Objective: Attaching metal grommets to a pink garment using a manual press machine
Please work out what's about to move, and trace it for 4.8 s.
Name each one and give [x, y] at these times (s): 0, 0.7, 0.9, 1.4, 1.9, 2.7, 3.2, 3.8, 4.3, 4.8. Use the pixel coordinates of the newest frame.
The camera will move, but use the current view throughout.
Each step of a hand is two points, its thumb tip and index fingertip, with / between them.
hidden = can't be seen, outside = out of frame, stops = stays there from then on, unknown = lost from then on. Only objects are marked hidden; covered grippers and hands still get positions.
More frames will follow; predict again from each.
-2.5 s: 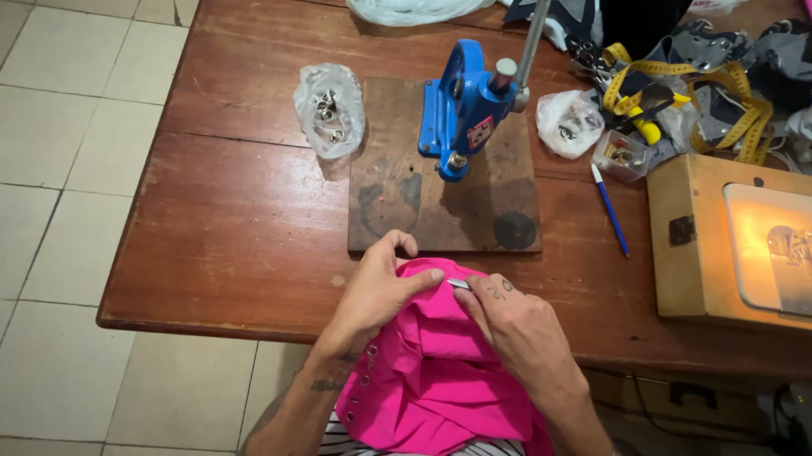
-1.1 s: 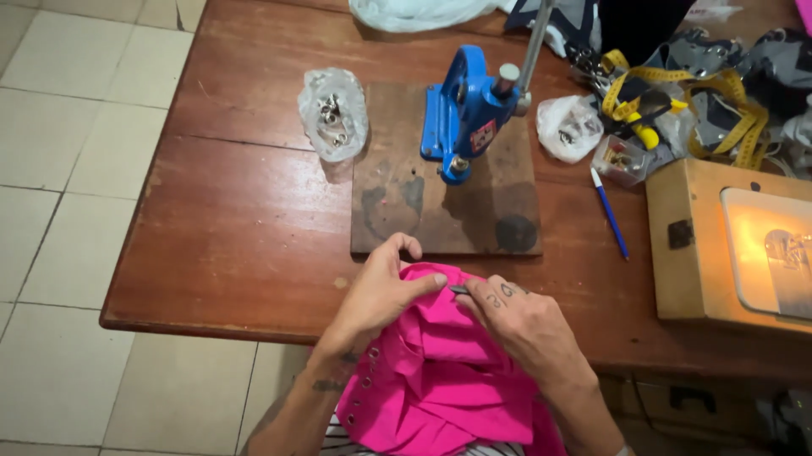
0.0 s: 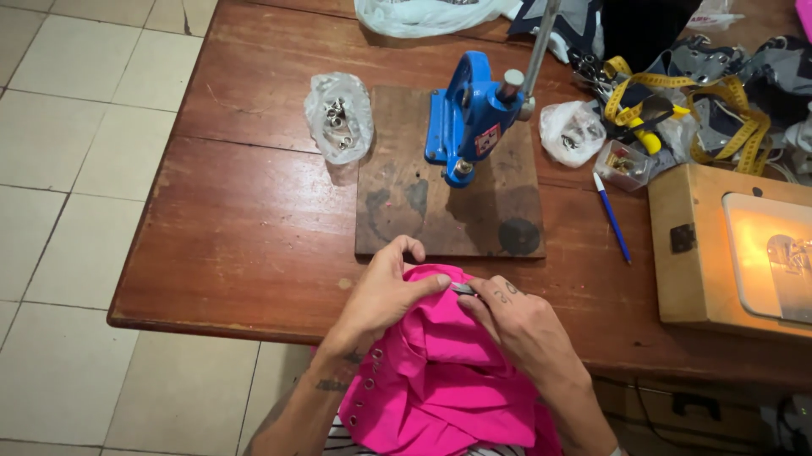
pink garment: [444, 370] [444, 371] [445, 373] [446, 370] [445, 367] [454, 380] [450, 380] [440, 368] [417, 359] [417, 361]
blue-handled thread snips: [467, 290] [466, 290] [464, 291] [472, 293] [517, 279] [584, 259] stops
left hand: [448, 276]/[423, 261] [446, 276]/[422, 260] [447, 277]/[422, 262] [445, 275]/[421, 259] [443, 271]/[420, 259] [456, 305]/[434, 266] [459, 297]/[429, 258] [430, 281]/[408, 262] [421, 282]/[401, 265] [423, 281]/[411, 257]
right hand: [461, 303]/[466, 280] [458, 303]/[474, 290] [458, 304]/[470, 291] [466, 305]/[469, 285] [491, 290]/[493, 271] [465, 282]/[467, 288] [459, 272]/[456, 290] [443, 260]/[440, 274] [333, 134]/[340, 139] [341, 149]/[318, 135]

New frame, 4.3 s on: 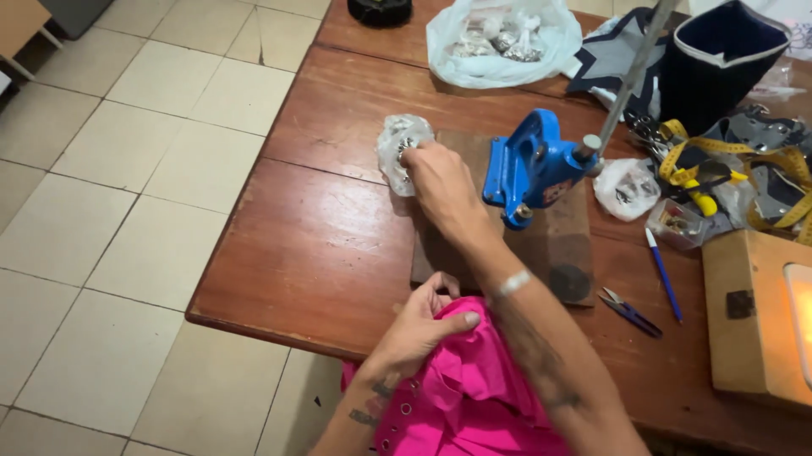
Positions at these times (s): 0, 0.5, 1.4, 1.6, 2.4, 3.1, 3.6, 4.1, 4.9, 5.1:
pink garment: [467, 390] [467, 392] [492, 397] [490, 396] [494, 401] [501, 349] [499, 331] stops
small silver grommet: hidden [400, 162] [557, 222] [552, 220] hidden hidden hidden hidden hidden hidden
left hand: [477, 316]/[457, 298] [479, 316]/[467, 291] [482, 318]/[459, 301] [482, 317]/[460, 301] [492, 316]/[469, 293] [496, 209]/[498, 212] [499, 186]/[499, 186] [526, 214]/[526, 189] [524, 225]/[525, 200] [524, 222]/[525, 200]
right hand: [407, 171]/[411, 176] [415, 186]/[396, 172] [559, 234]/[563, 219] [551, 218]/[576, 199] [520, 295]/[507, 284] [546, 216]/[538, 220] [533, 192]/[533, 201] stops

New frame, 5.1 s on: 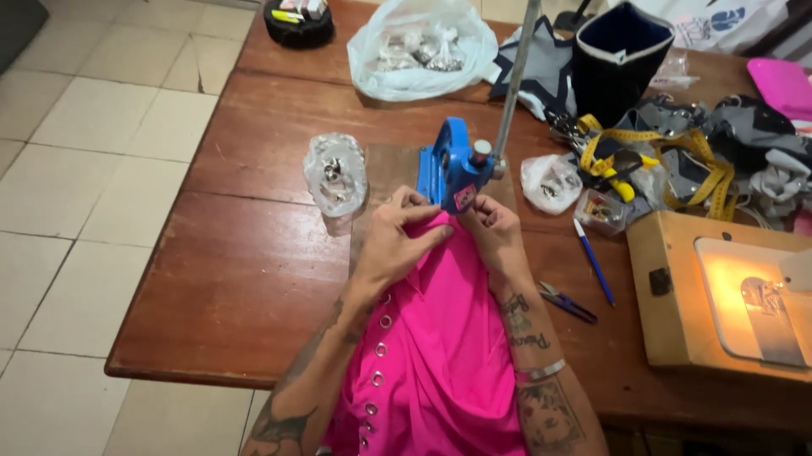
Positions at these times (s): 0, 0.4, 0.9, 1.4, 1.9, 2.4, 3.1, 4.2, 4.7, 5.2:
pink garment: [433, 345] [433, 349] [446, 354] [448, 353] [446, 353] [447, 352] [446, 352] stops
right hand: [452, 203]/[454, 209] [456, 205]/[454, 207] [553, 188]/[553, 178] [546, 195]/[544, 186] [560, 184]/[558, 176] [555, 200]/[555, 189] [561, 182]/[553, 177] [444, 221]/[453, 212] stops

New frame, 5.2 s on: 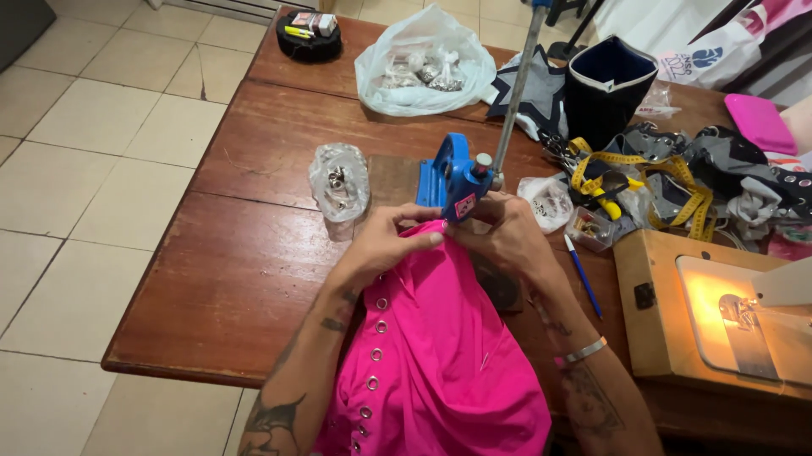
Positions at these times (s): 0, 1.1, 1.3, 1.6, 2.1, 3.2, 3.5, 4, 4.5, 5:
pink garment: [435, 352] [439, 363] [446, 393] [451, 380] [445, 380] [438, 379] [436, 367] [439, 356] [439, 360] [444, 419]
metal lever of the blue press: [520, 81] [557, 109] [599, 196] [534, 284] [495, 252] [591, 93] [547, 130] [510, 160] stops
small silver grommet: hidden hidden hidden hidden hidden hidden [449, 227] [447, 228] [447, 239] [501, 336]
left hand: [444, 238]/[446, 214] [626, 12]/[620, 28] [628, 220]/[658, 183] [598, 340]/[579, 345] [478, 289]/[450, 307] [627, 70]/[628, 82] unknown
right hand: [442, 233]/[452, 222] [450, 234]/[451, 224] [556, 161]/[572, 130] [496, 186]/[495, 177] [451, 228]/[471, 227] [452, 233]/[463, 221] [465, 227]/[462, 213] [460, 230]/[463, 230] [464, 229]/[466, 226] [465, 336]/[480, 308]

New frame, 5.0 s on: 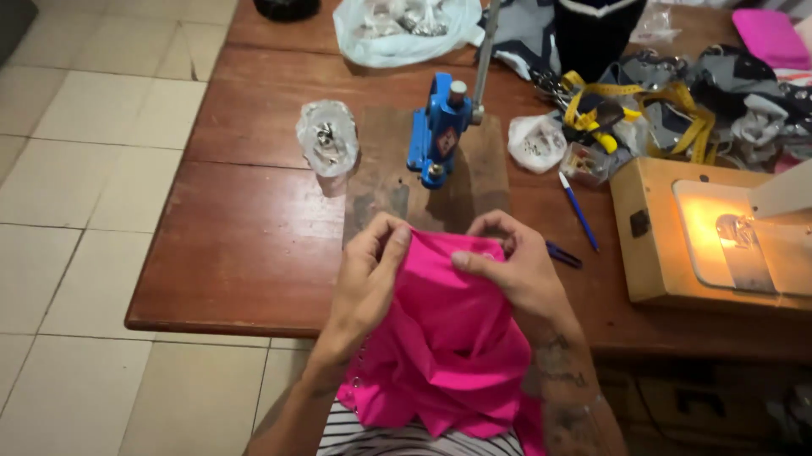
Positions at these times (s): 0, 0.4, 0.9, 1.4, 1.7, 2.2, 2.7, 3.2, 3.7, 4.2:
pink garment: [438, 336] [453, 370] [479, 394] [448, 335] [444, 326] [448, 330] [446, 330] [436, 334] stops
blue-handled thread snips: [558, 253] [558, 253] [558, 253] [558, 253] [558, 253] [545, 247] [558, 267] [464, 276] [457, 275] [455, 276]
small silver grommet: [488, 256] [492, 296] [516, 332] [463, 266] [457, 262] [453, 268] [452, 269] [451, 269] hidden hidden
left hand: [403, 227]/[415, 241] [422, 291]/[427, 288] [418, 289]/[425, 314] [409, 250]/[408, 258] [421, 259]/[412, 255] [423, 270]/[407, 257] stops
right hand: [454, 260]/[468, 234] [504, 302]/[509, 290] [546, 314]/[545, 317] [484, 255]/[484, 252] [478, 252]/[480, 250] [542, 255]/[547, 239] [542, 260]/[546, 252] [452, 288]/[459, 267] [447, 285]/[451, 269] [445, 286]/[448, 272]

